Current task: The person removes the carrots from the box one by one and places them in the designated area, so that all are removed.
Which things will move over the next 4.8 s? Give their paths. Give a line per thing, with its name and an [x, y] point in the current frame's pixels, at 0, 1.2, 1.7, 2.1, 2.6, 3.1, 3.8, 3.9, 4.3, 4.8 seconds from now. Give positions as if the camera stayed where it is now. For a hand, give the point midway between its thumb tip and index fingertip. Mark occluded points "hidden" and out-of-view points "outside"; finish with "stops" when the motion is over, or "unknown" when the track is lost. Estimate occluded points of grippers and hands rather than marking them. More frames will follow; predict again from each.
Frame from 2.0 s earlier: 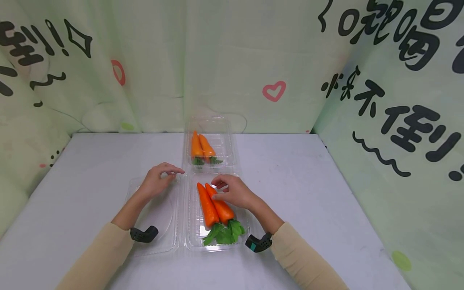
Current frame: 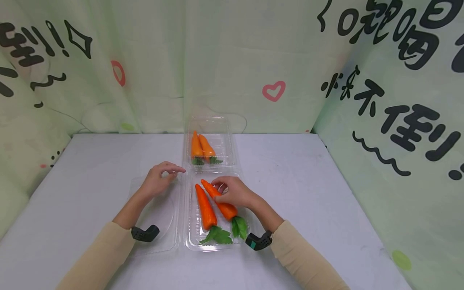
orange carrot with green leaves: [222, 203] [218, 190] [216, 183] [216, 188] [219, 183] [220, 174] [219, 183] stops
right hand: [222, 191] [223, 180] [224, 175] [223, 181] [225, 176] [227, 169] [223, 180] [223, 181] [223, 185] [224, 189]

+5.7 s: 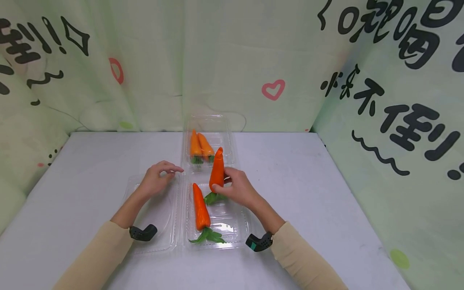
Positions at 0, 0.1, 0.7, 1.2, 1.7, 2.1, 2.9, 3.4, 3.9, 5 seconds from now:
orange carrot with green leaves: [218, 172] [218, 172] [221, 167] [224, 166] [228, 163] [234, 162] [242, 160] [246, 161] [250, 162] [256, 166]
right hand: [224, 182] [225, 181] [226, 174] [230, 171] [236, 169] [241, 169] [249, 167] [253, 167] [257, 168] [264, 171]

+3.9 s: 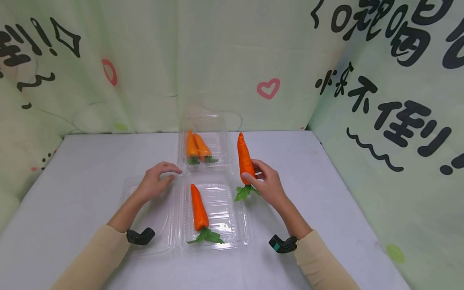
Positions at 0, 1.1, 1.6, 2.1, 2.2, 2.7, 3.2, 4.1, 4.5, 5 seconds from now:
orange carrot with green leaves: [246, 162] [253, 165] [254, 169] [255, 172] [255, 173] [255, 176] [256, 178] [255, 182] stops
right hand: [254, 167] [261, 170] [263, 173] [265, 176] [265, 176] [266, 179] [267, 180] [265, 183] stops

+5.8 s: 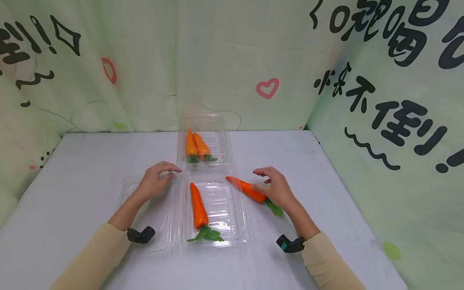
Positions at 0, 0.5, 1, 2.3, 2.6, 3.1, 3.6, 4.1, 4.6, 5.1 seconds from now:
right hand: [261, 178] [256, 177] [251, 177] [238, 180] [234, 181] [230, 183] [228, 184] [225, 185] [223, 186] [221, 187]

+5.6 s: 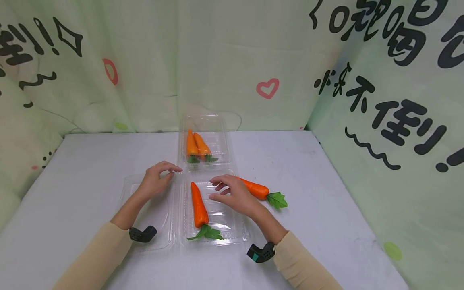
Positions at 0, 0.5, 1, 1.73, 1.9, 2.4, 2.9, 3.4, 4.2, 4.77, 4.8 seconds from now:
right hand: [220, 189] [218, 191] [216, 192] [212, 197] [211, 198] [209, 201] stops

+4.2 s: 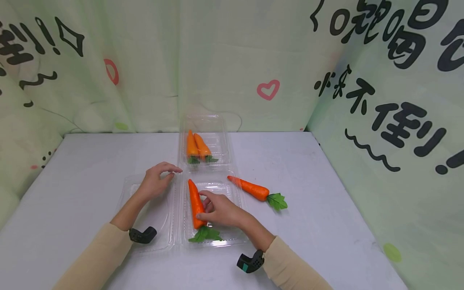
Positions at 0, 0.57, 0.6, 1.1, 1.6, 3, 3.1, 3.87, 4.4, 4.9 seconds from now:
orange carrot with green leaves: [197, 206] [196, 203] [196, 203] [196, 201] [197, 200] [202, 192] [202, 191] [203, 188] [204, 186] [205, 184]
right hand: [207, 203] [207, 203] [207, 203] [208, 203] [208, 202] [211, 193] [212, 192] [213, 190] [214, 188] [216, 186]

